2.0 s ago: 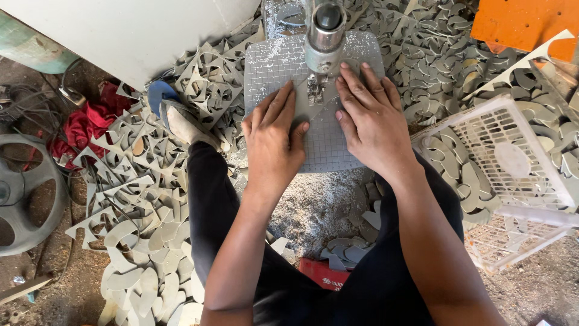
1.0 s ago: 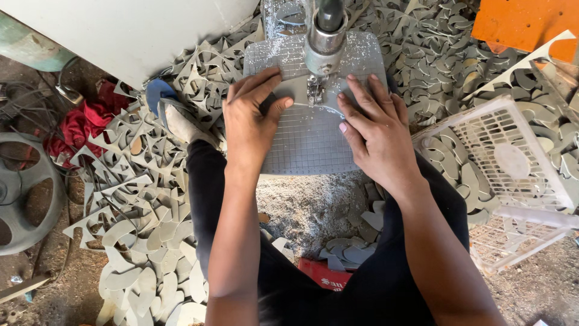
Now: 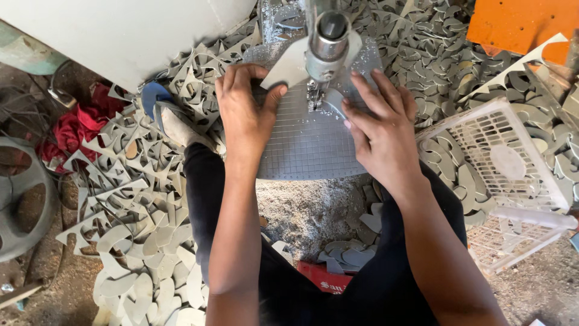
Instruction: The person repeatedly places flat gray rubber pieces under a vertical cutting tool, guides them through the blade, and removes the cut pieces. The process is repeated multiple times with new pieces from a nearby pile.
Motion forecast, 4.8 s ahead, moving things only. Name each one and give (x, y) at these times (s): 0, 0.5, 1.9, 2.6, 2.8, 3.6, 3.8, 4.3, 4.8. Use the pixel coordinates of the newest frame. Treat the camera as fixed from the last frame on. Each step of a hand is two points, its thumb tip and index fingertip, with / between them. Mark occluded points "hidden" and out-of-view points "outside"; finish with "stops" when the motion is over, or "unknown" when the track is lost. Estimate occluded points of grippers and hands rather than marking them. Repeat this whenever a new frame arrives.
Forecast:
gray curved rubber piece: (294, 62) (252, 88) hidden hidden hidden hidden hidden hidden hidden
small gray rubber crescent: (337, 102) (449, 111) hidden hidden hidden hidden hidden hidden hidden
gray wavy rubber piece: hidden hidden hidden (346, 227) (348, 154) (385, 162) (336, 169) (328, 148) (327, 132)
left hand: (286, 89)/(263, 74) (217, 121)/(213, 118) (269, 121)/(267, 128) (297, 154)/(290, 150) (333, 197)/(314, 155) (330, 176)/(330, 156) (339, 201)/(348, 174) (293, 164)/(278, 150) (305, 160)/(292, 138)
right hand: (353, 124)/(345, 114) (438, 104)/(437, 90) (326, 190)/(357, 173) (345, 208)/(343, 200) (379, 133)/(378, 132) (411, 171)/(442, 136) (344, 183)/(354, 167) (348, 164)/(354, 146) (352, 143)/(353, 124)

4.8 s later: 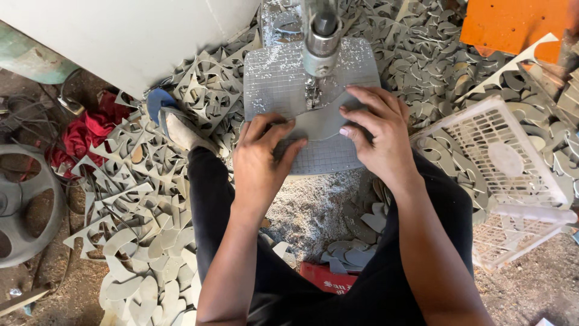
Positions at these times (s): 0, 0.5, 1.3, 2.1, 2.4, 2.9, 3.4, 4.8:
gray wavy rubber piece: (321, 121) (324, 125) (321, 114) (319, 112) (317, 110) (321, 111) (326, 111) (320, 107)
left hand: (303, 144)/(292, 126) (306, 144)/(277, 121) (303, 131)/(293, 116) (294, 122)/(289, 103) (300, 126)/(286, 102) (324, 127)/(284, 90) (321, 126)/(287, 82) (313, 127)/(295, 86)
right hand: (344, 131)/(344, 115) (345, 135)/(349, 116) (344, 121)/(342, 102) (337, 127)/(348, 117) (335, 127)/(345, 119) (344, 139)/(346, 117) (341, 134)/(356, 105) (331, 147)/(347, 120)

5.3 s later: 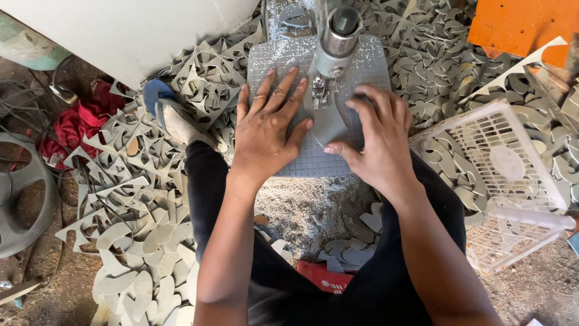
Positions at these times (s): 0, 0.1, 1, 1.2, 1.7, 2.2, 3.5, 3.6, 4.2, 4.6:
gray wavy rubber piece: (326, 110) (326, 111) (323, 110) (323, 110) (323, 109) (324, 103) (324, 97) (324, 97) (322, 89) (321, 84)
left hand: (308, 125)/(305, 81) (307, 123)/(304, 81) (315, 133)/(301, 98) (316, 132)/(301, 96) (313, 127)/(302, 92) (308, 120)/(304, 87) (313, 126)/(303, 92) (314, 126)/(304, 92) (310, 118)/(305, 86) (309, 112)/(303, 83)
right hand: (325, 152)/(352, 106) (323, 152)/(353, 99) (314, 151)/(347, 84) (313, 149)/(347, 86) (307, 143)/(348, 79) (303, 135)/(355, 85) (326, 138)/(347, 93) stops

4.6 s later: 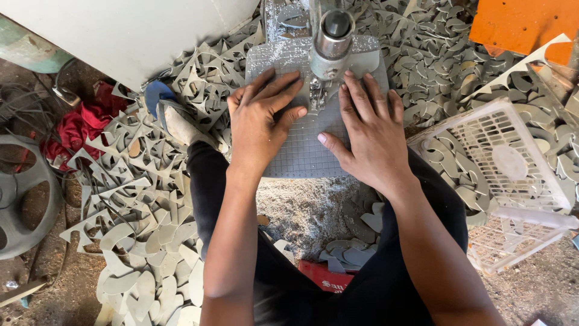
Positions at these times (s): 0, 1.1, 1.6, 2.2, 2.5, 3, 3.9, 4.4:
gray wavy rubber piece: (318, 86) (312, 62) (294, 60) (277, 96) (276, 114) (458, 190) hidden hidden
small gray rubber crescent: hidden (336, 98) (356, 91) (345, 126) (404, 123) hidden hidden hidden
left hand: (307, 114)/(301, 85) (301, 76)/(305, 54) (284, 112)/(275, 93) (286, 145)/(272, 130) (284, 164)/(280, 164) (292, 226)/(293, 218) (305, 136)/(295, 149) (307, 134)/(299, 149)
right hand: (322, 136)/(347, 91) (334, 111)/(344, 80) (362, 98)/(359, 63) (354, 133)/(364, 134) (381, 114)/(392, 92) (454, 228)/(466, 202) (315, 183)/(331, 154) (310, 194)/(315, 170)

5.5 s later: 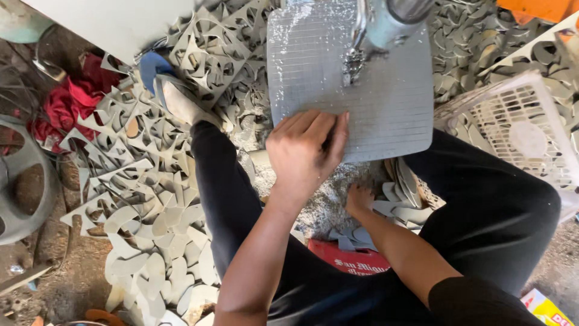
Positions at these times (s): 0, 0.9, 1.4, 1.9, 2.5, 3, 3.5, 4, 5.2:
gray wavy rubber piece: hidden (374, 155) (379, 131) (374, 112) (369, 98) stops
left hand: (344, 114)/(331, 129) (367, 155)/(364, 130) (335, 114)/(329, 99) (363, 141)/(342, 98) (360, 126)/(343, 86) (360, 125)/(342, 84) (358, 119)/(346, 78) (353, 114)/(343, 72) (360, 108)/(325, 60)
right hand: (343, 201)/(354, 178) (365, 162)/(367, 137) (393, 157)/(401, 112) (390, 135)/(394, 94) (392, 114)/(394, 73) (388, 111)/(392, 70) (387, 108)/(396, 66) (384, 107)/(399, 68) (379, 128)/(407, 87)

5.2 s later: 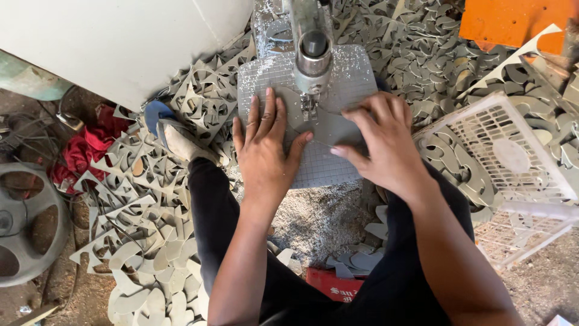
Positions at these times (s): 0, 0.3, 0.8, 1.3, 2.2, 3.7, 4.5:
left hand: (311, 136)/(278, 100) (309, 136)/(280, 95) (306, 127)/(285, 84) (319, 144)/(291, 103) (299, 128)/(300, 91) (309, 151)/(296, 127) (303, 145)/(291, 130)
right hand: (331, 151)/(349, 116) (337, 152)/(350, 122) (326, 156)/(348, 125) (327, 160)/(344, 128) (309, 161)/(333, 100) (315, 159)/(331, 97) (314, 154)/(332, 93)

